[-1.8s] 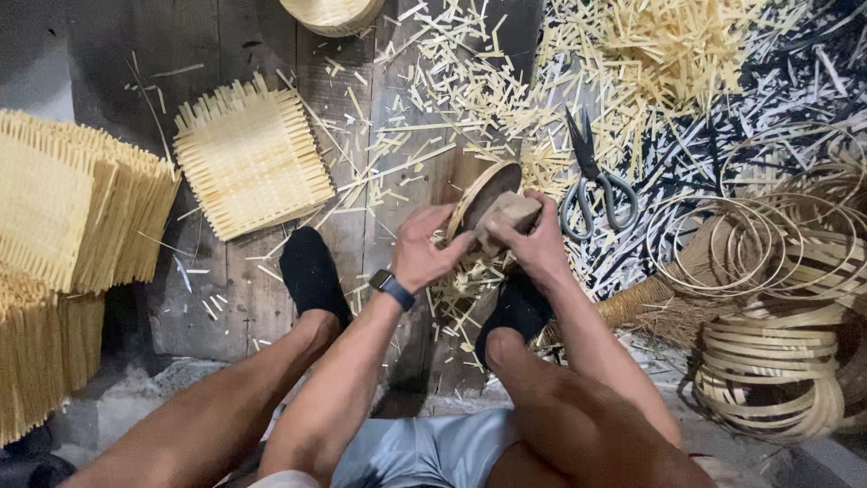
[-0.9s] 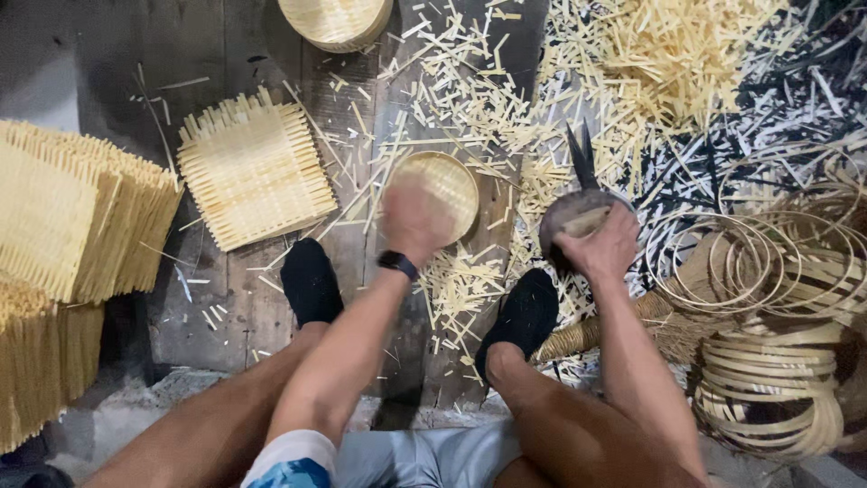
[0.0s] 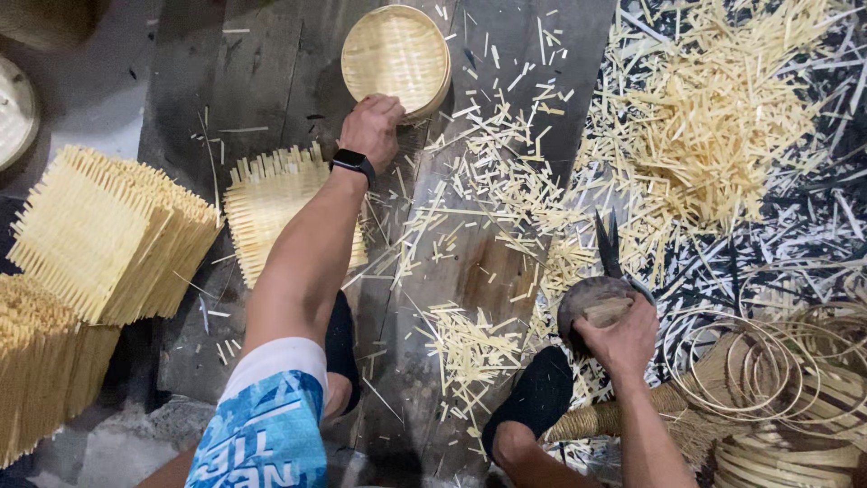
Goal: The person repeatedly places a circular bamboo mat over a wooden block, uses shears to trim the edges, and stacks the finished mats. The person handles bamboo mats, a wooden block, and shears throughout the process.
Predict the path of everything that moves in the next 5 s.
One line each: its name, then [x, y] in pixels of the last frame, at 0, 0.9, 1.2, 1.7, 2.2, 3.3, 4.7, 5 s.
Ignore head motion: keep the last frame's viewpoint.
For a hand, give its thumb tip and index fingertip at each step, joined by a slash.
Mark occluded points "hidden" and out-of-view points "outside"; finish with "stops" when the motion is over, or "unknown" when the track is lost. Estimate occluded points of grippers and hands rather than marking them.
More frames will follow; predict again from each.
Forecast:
round woven bamboo tray: [394, 61] [399, 66] [399, 66] [399, 66] [411, 71] [418, 71] stops
round wooden block with square handle: [597, 310] [507, 282] [500, 277] [500, 277] [500, 277] [500, 277] hidden hidden
woven bamboo mat: [275, 206] [275, 206] [275, 206] [275, 206] [275, 206] [275, 206] [505, 280] [498, 279]
left hand: [390, 121]/[401, 114] [474, 262]/[468, 246] [327, 249]/[320, 209] [336, 131]/[331, 133] [373, 93]/[374, 104] [359, 108]/[340, 98] [500, 349]/[501, 332] [454, 271]/[447, 258]
right hand: [579, 321]/[636, 298] [539, 290]/[532, 290] [547, 308]/[536, 318] [600, 329]/[604, 318] [457, 61]/[467, 62] [483, 63]/[493, 67] [547, 289]/[552, 284] [544, 290]/[547, 284]

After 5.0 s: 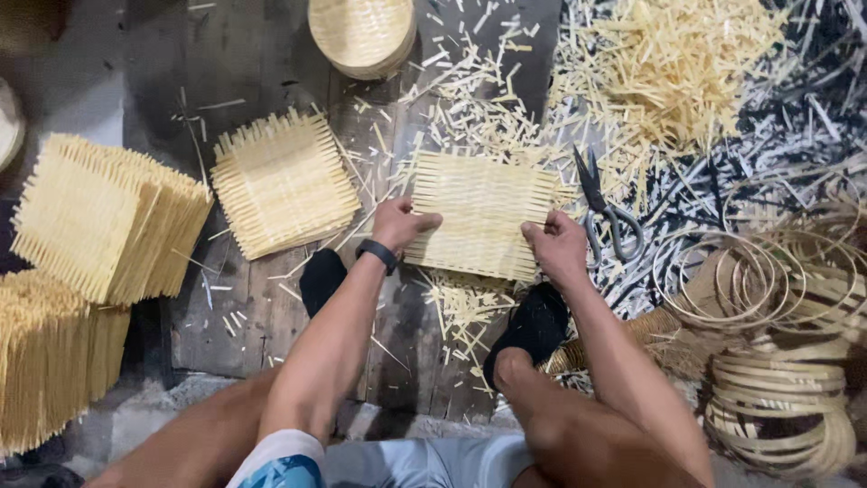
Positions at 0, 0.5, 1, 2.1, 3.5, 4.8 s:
woven bamboo mat: [480, 216] [475, 216] [512, 223] stops
thin bamboo hoop: hidden hidden [748, 300] [598, 391] [546, 246] [505, 201]
left hand: [439, 217]/[431, 206] [442, 220]/[416, 200] [423, 193]/[378, 162] [536, 280]/[533, 285] [467, 167]/[475, 185] [452, 178]/[450, 176]
right hand: [526, 225]/[529, 220] [651, 264]/[673, 256] [700, 325]/[716, 321] [580, 305]/[613, 298] [656, 194]/[617, 211] [555, 203]/[565, 200]

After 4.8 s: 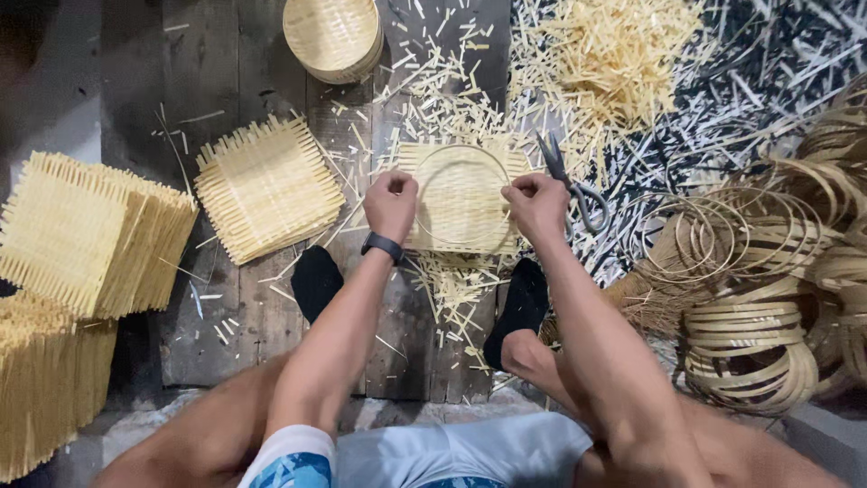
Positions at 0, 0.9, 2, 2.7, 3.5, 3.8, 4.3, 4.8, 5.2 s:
round wooden block with square handle: hidden hidden hidden hidden hidden hidden hidden [448, 225] [428, 218]
woven bamboo mat: [462, 197] [462, 197] [469, 197] [463, 192] [467, 200] [455, 209] [471, 209] [448, 190] [415, 178]
thin bamboo hoop: [462, 195] [458, 197] [464, 200] [458, 199] [465, 202] [453, 208] [470, 207] [448, 228] hidden
left hand: [412, 178]/[409, 177] [413, 195]/[407, 192] [455, 158]/[455, 153] [452, 151]/[452, 149] [450, 152]/[435, 141] [416, 185]/[411, 195] [458, 189]/[451, 160] [431, 267]/[437, 256] [363, 216]/[361, 201]
right hand: [506, 192]/[514, 189] [504, 190]/[509, 185] [447, 243]/[445, 259] [457, 236]/[461, 253] [464, 132]/[460, 138] [423, 158]/[439, 158] [603, 169]/[619, 153] [487, 254]/[497, 209] [431, 249]/[427, 191]

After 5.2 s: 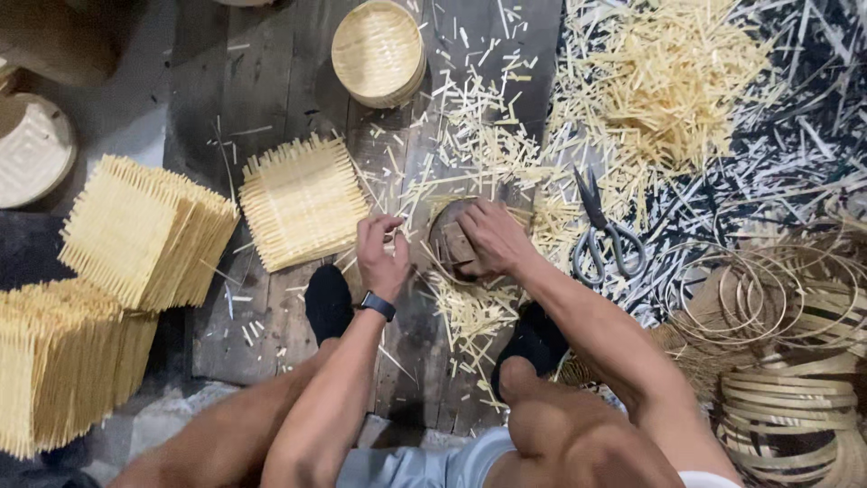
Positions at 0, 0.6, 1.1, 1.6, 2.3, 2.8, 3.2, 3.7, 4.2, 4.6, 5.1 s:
round wooden block with square handle: [461, 240] [490, 229] [497, 226] [505, 229] [503, 234] [499, 237] [498, 238] stops
large metal shears: [600, 228] [600, 222] [588, 266] [567, 242] [562, 237] [564, 233] [560, 234] [571, 236] [550, 232] [552, 229] [560, 235]
woven bamboo mat: [450, 202] [491, 191] [503, 186] [508, 188] [503, 192] [478, 199] [468, 204] [488, 198] [517, 206] [528, 235] [528, 244]
left hand: [398, 234]/[397, 220] [511, 254]/[464, 213] [505, 259]/[487, 204] [506, 262]/[497, 206] [502, 260]/[495, 204] [484, 262]/[508, 215] [501, 276]/[492, 209] [483, 273]/[499, 211] [502, 270]/[486, 211] [488, 274]/[503, 218] [476, 266]/[514, 227]
right hand: [460, 270]/[462, 214] [580, 232]/[606, 219] [573, 289]/[591, 286] [568, 261]/[596, 269] [577, 245]/[596, 249] [565, 257]/[600, 247] [572, 246]/[591, 243] [568, 249]/[597, 247] [564, 248]/[590, 242] [563, 249]/[593, 237] [572, 256]/[597, 255]

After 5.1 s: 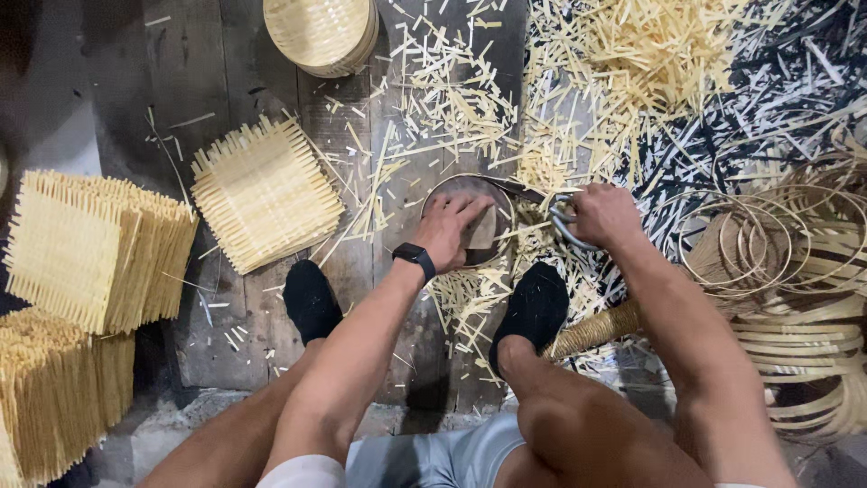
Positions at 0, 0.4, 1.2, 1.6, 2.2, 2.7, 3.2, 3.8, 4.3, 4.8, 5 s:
round wooden block with square handle: [471, 220] [472, 222] [481, 235] [484, 227] [481, 224] [513, 227] [524, 223] [624, 222] [620, 226] [618, 229] [616, 232]
large metal shears: [545, 201] [570, 187] [645, 193] stops
woven bamboo mat: [508, 217] hidden hidden hidden hidden [500, 204] [519, 187] [469, 217] [490, 200] [335, 6] [331, 7]
thin bamboo hoop: hidden [471, 221] [484, 232] [483, 226] [479, 225] [500, 204] [519, 187] [469, 217] [490, 200] [335, 6] [331, 7]
left hand: [455, 245]/[491, 200] [472, 243]/[492, 204] [467, 179]/[460, 174] [441, 219]/[437, 218] [452, 246]/[453, 244] [481, 230]/[476, 209] [488, 190]/[489, 180] [510, 236]/[491, 221] [478, 252]/[495, 230] [374, 83]/[381, 63] [367, 74]/[374, 57]
right hand: [561, 220]/[588, 217] [568, 197]/[588, 200] [518, 221]/[524, 217] [523, 239]/[521, 242] [514, 242]/[517, 246] [504, 242]/[544, 201] [507, 237]/[535, 211] [590, 233]/[647, 204] [590, 227]/[643, 207] [589, 239]/[645, 215] [589, 240]/[646, 215]

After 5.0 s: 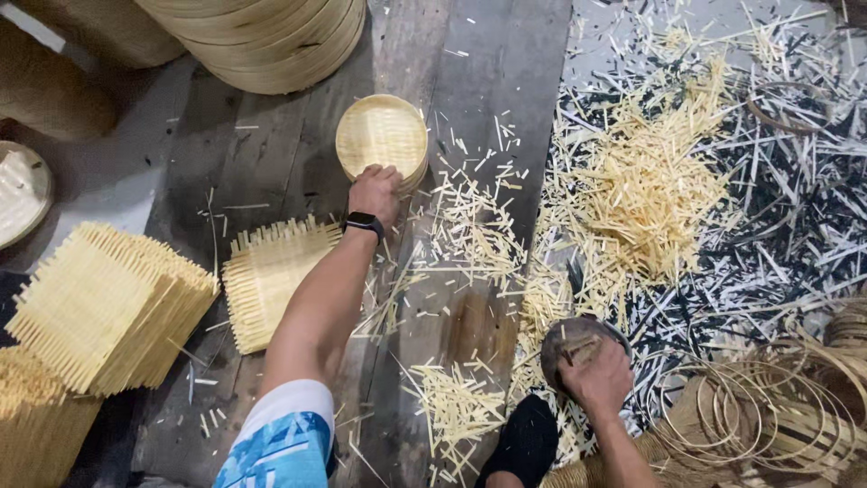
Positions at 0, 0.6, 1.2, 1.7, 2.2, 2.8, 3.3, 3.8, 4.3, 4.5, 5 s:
round wooden block with square handle: [580, 352] [587, 353] [498, 331] [480, 321] [480, 321] [480, 321] hidden hidden hidden hidden hidden
woven bamboo mat: [382, 137] [392, 141] [399, 150] stops
thin bamboo hoop: [382, 137] [392, 141] [399, 150] stops
woven bamboo mat: [275, 278] [275, 278] [275, 278] [275, 278] [320, 277] [388, 249] [509, 332] [490, 321] [484, 317] [491, 318] [493, 319]
left hand: [390, 187]/[400, 176] [396, 192]/[405, 183] [474, 305]/[466, 294] [354, 313]/[340, 269] [326, 324]/[316, 283] [341, 276]/[343, 267] [434, 323]/[409, 297] [433, 322]/[423, 310] [425, 319]/[406, 302] [445, 366]/[421, 356] [452, 367]/[452, 369]
right hand: [558, 357]/[605, 340] [563, 355]/[606, 343] [579, 326]/[531, 315] [523, 366]/[520, 376] [523, 361]/[520, 368] [539, 347]/[527, 351] [515, 337]/[528, 324] [508, 334]/[519, 321] [500, 333]/[522, 333] [505, 332]/[521, 329] [585, 338]/[595, 340]

